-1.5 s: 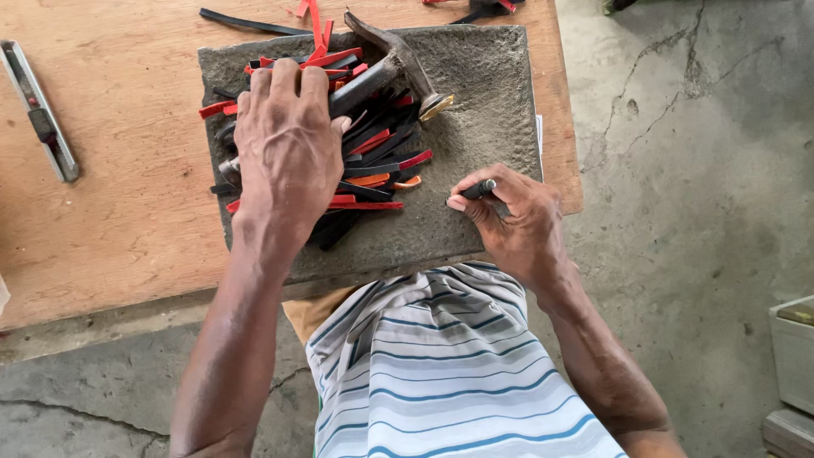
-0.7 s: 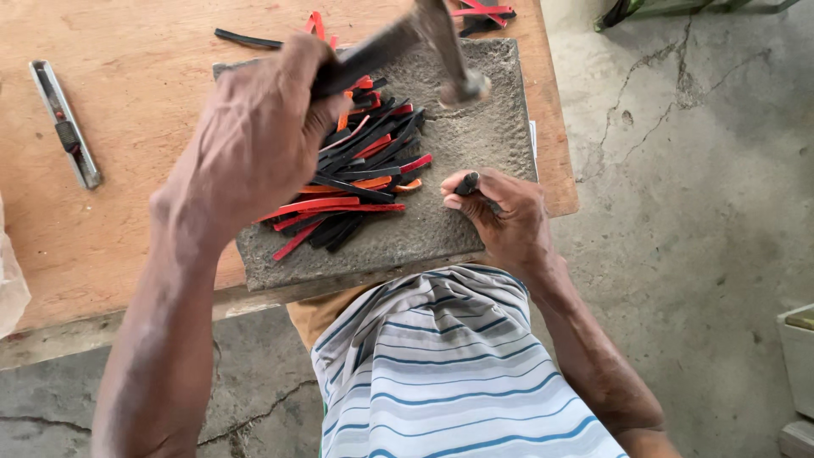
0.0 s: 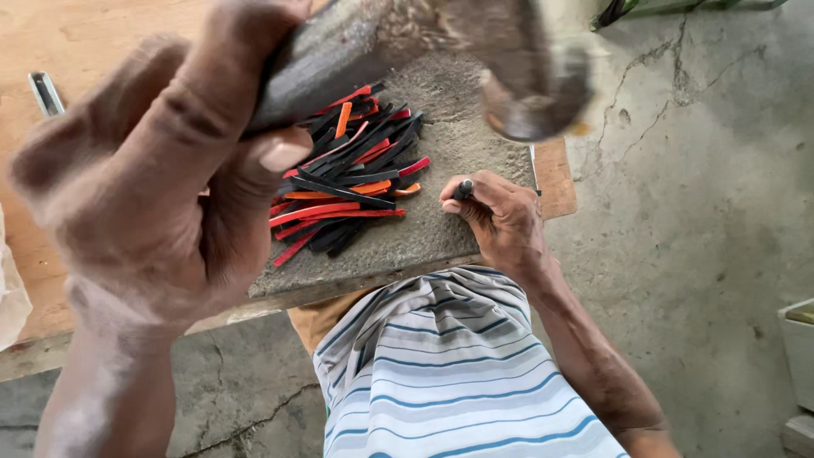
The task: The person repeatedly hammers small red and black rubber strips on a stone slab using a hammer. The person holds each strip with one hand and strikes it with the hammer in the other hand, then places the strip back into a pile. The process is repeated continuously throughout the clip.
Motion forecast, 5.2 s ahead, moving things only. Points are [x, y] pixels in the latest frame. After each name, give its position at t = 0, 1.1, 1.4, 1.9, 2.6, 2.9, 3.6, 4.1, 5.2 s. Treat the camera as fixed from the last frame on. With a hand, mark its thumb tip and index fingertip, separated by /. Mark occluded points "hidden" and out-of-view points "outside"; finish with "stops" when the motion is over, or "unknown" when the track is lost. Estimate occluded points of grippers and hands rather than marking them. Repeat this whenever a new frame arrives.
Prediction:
metal hammer: [343, 57] [365, 124] [365, 124] [365, 124] [365, 124] [365, 124] [365, 124] [366, 122] [379, 147]
black hole punch tool: [463, 191] [492, 180] [496, 175] [497, 181] [520, 175] [508, 190] [495, 196] [490, 197] [487, 209]
black rubber strip: hidden [447, 242] [437, 246] [423, 244] [439, 223] [461, 216] [446, 219] [435, 221] [435, 221]
left hand: [304, 138]/[314, 37] [443, 202]/[432, 181] [462, 217]/[463, 203] [444, 199]/[457, 215] [460, 210]/[458, 207] [454, 222]/[461, 213] [449, 215]/[454, 206] [381, 126]/[358, 107] [424, 169]/[457, 115]
right hand: [445, 205]/[447, 197] [461, 189]/[477, 174] [470, 184]/[474, 171] [468, 190]/[476, 174] [492, 183]/[502, 166] [487, 198]/[497, 185] [473, 207]/[482, 195] [471, 210]/[478, 195] [474, 218]/[478, 211]

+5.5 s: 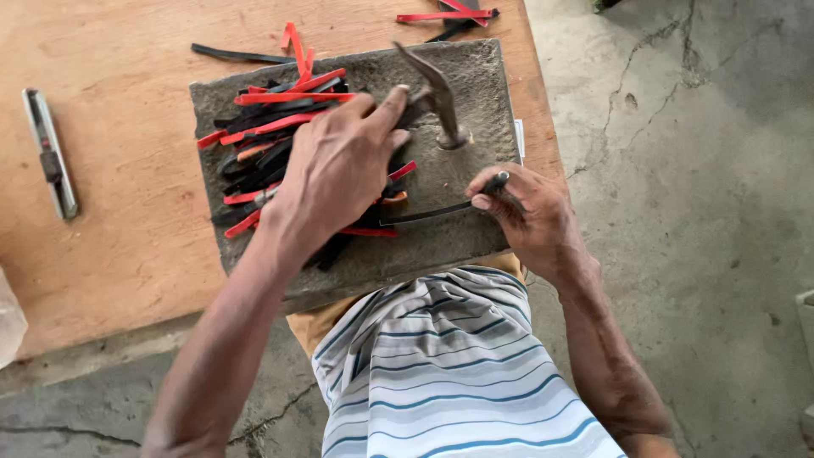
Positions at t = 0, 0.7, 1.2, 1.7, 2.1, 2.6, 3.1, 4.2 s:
metal hammer: [369, 134] [349, 130] [349, 130] [349, 130] [349, 130] [349, 130] [348, 130] [351, 87]
black hole punch tool: [492, 186] [523, 161] [537, 170] [532, 184] [455, 199] [464, 198] [462, 200] [453, 204]
black rubber strip: [430, 214] [449, 204] [455, 202] [465, 209] [430, 214] [433, 214] [436, 215] hidden
left hand: [402, 137]/[397, 89] [450, 214]/[455, 201] [455, 212]/[457, 199] [433, 222]/[435, 174] [412, 231]/[413, 173] [421, 227]/[418, 165] [338, 176]/[331, 124] [341, 117]/[324, 89]
right hand: [477, 199]/[476, 191] [497, 168]/[505, 165] [516, 178]/[522, 163] [505, 194]/[515, 179] [434, 212]/[442, 197] [444, 209]/[451, 195] [441, 212]/[443, 201] [436, 216]/[438, 210]

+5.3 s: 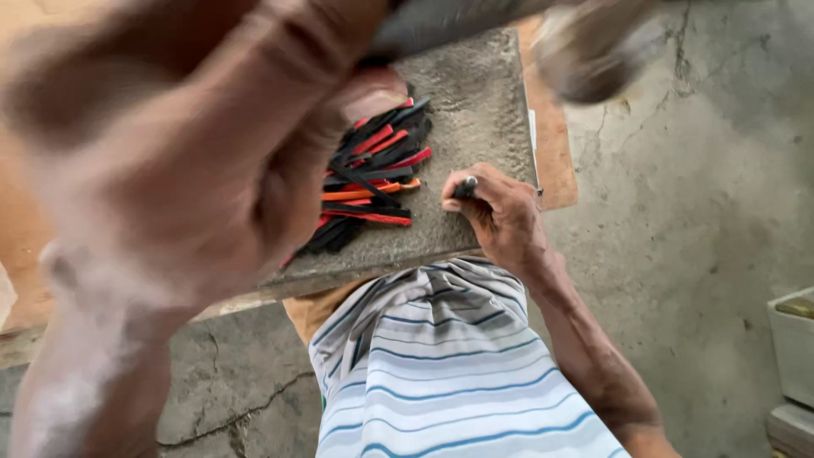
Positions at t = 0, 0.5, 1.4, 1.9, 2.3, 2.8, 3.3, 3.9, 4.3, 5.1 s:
metal hammer: [432, 23] [372, 102] [361, 133] stops
black hole punch tool: [464, 188] [473, 191] [475, 199] [482, 194] [545, 173] [535, 190] [521, 207] [530, 196] [609, 168] [486, 194]
black rubber strip: hidden hidden [445, 203] [442, 204] [458, 193] [464, 194] [463, 127] [461, 28] stops
black rubber strip: hidden hidden hidden hidden hidden hidden hidden hidden [478, 205] [450, 203]
left hand: [410, 113]/[498, 11] [392, 109]/[381, 71] [441, 217]/[446, 195] [448, 215]/[446, 194] [454, 208]/[444, 192] [442, 201]/[445, 183] [453, 101]/[469, 79] [420, 203]/[435, 193] [484, 201]/[490, 167] [431, 217]/[437, 177]
right hand: [447, 206]/[450, 198] [453, 209]/[456, 191] [450, 208]/[464, 193] [459, 206]/[465, 194] [518, 177]/[521, 169] [510, 194]/[518, 183] [497, 211]/[507, 202] [512, 206]/[519, 192] [586, 168]/[598, 163] [469, 204]/[473, 188]

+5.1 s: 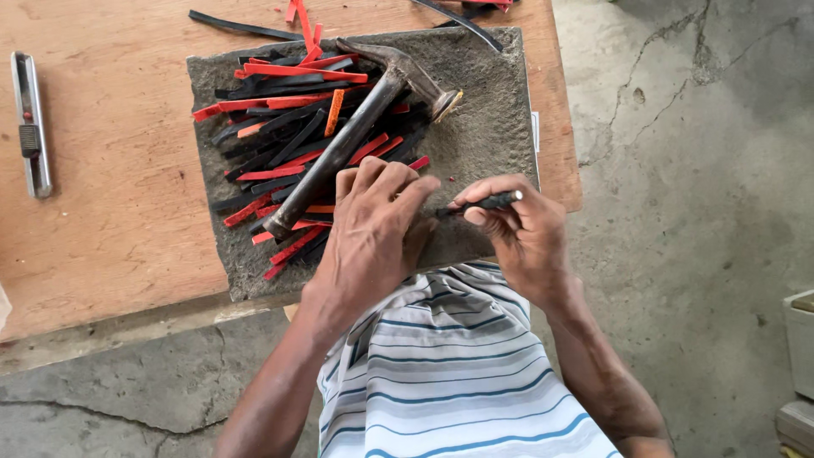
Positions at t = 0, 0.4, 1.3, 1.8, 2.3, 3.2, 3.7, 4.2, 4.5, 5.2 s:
metal hammer: [352, 134] [352, 134] [350, 136] [343, 112] [386, 179] [383, 164] [353, 101] [355, 115] stops
black hole punch tool: [487, 202] [486, 195] [470, 204] [462, 201] [457, 202] [454, 211] [503, 176] [552, 158] [605, 152] [546, 172]
black rubber strip: [449, 211] [446, 210] [446, 210] hidden hidden hidden [462, 238] [451, 247] [484, 206] [479, 199]
left hand: [429, 225]/[436, 184] [414, 203]/[425, 182] [354, 172]/[330, 144] [331, 141]/[313, 127] [340, 206]/[365, 133] [351, 189]/[364, 122] [402, 146]/[385, 115] [471, 216]/[468, 201] [487, 208]/[495, 203] [466, 206]/[482, 144]
right hand: [469, 213]/[474, 196] [467, 203]/[472, 189] [447, 210]/[453, 199] [442, 213]/[446, 199] [443, 211]/[442, 204] [443, 214]/[443, 206] [469, 188]/[481, 175] [525, 165]/[527, 158] [573, 158]/[584, 148] [522, 182]/[529, 169]

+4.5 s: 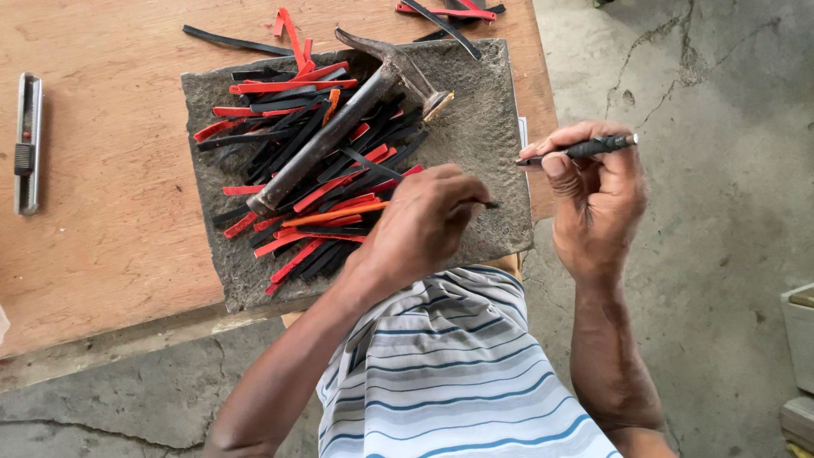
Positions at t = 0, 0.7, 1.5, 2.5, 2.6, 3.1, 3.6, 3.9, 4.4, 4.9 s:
metal hammer: [341, 122] [341, 122] [336, 122] [339, 108] [329, 100] [330, 208] [309, 176] [315, 195] [315, 183] [275, 121]
black hole punch tool: [579, 149] [525, 171] [459, 193] [444, 204] [447, 203] [446, 201] [438, 207] [428, 206] [431, 206] [436, 201]
black rubber strip: [468, 207] [463, 201] [506, 192] stops
left hand: [471, 209]/[479, 204] [450, 207]/[462, 147] [330, 179]/[323, 128] [333, 119]/[315, 104] [330, 116]/[308, 95] [327, 210]/[385, 159] [329, 168]/[393, 96] [310, 187]/[372, 138] [325, 208]/[353, 155] [320, 210]/[389, 151]
right hand: [548, 156]/[559, 146] [502, 182]/[509, 169] [438, 204]/[440, 190] [428, 219]/[427, 206] [427, 219]/[426, 205] [429, 217]/[423, 202] [424, 218]/[423, 210] stops

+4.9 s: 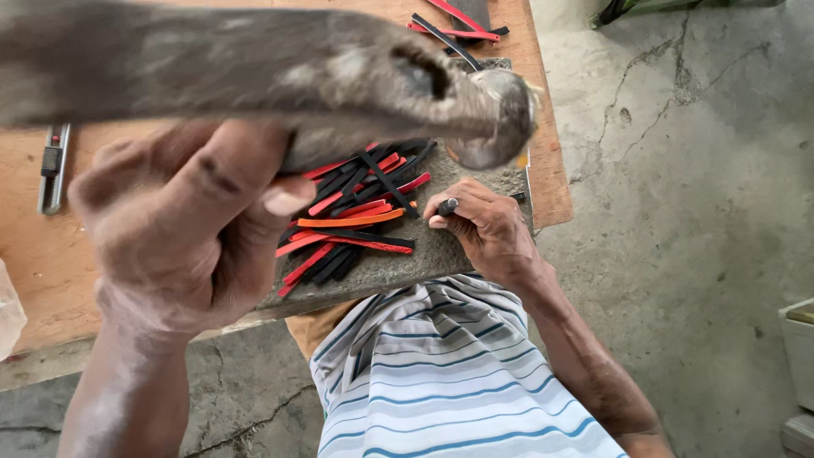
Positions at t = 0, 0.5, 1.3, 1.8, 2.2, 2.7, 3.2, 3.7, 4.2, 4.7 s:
metal hammer: [312, 127] [350, 141] [326, 149] stops
black hole punch tool: [446, 207] [462, 204] [474, 212] [502, 185] [520, 192] [528, 197] [510, 199] [505, 187] [525, 183] [561, 168]
black rubber strip: [515, 197] [487, 203] [440, 214] [442, 203] [450, 206] [478, 112] [479, 37] [455, 32] stops
black rubber strip: [387, 182] [387, 182] [387, 182] [387, 182] [387, 182] [387, 182] [387, 182] [387, 182] [425, 200] [471, 207]
left hand: [347, 209]/[414, 155] [369, 146]/[369, 102] [450, 219]/[451, 203] [447, 215]/[449, 194] [444, 211]/[448, 202] [459, 114]/[459, 113] [451, 86]/[469, 61] [406, 240]/[419, 237] [395, 211]/[414, 195] [447, 216]/[453, 198]
right hand: [433, 223]/[432, 215] [442, 219]/[442, 205] [448, 220]/[455, 207] [482, 198]/[488, 185] [497, 211]/[501, 192] [508, 205]/[513, 195] [492, 205]/[495, 198] [487, 195]/[488, 186] [508, 190]/[510, 178] [538, 171]/[541, 160]

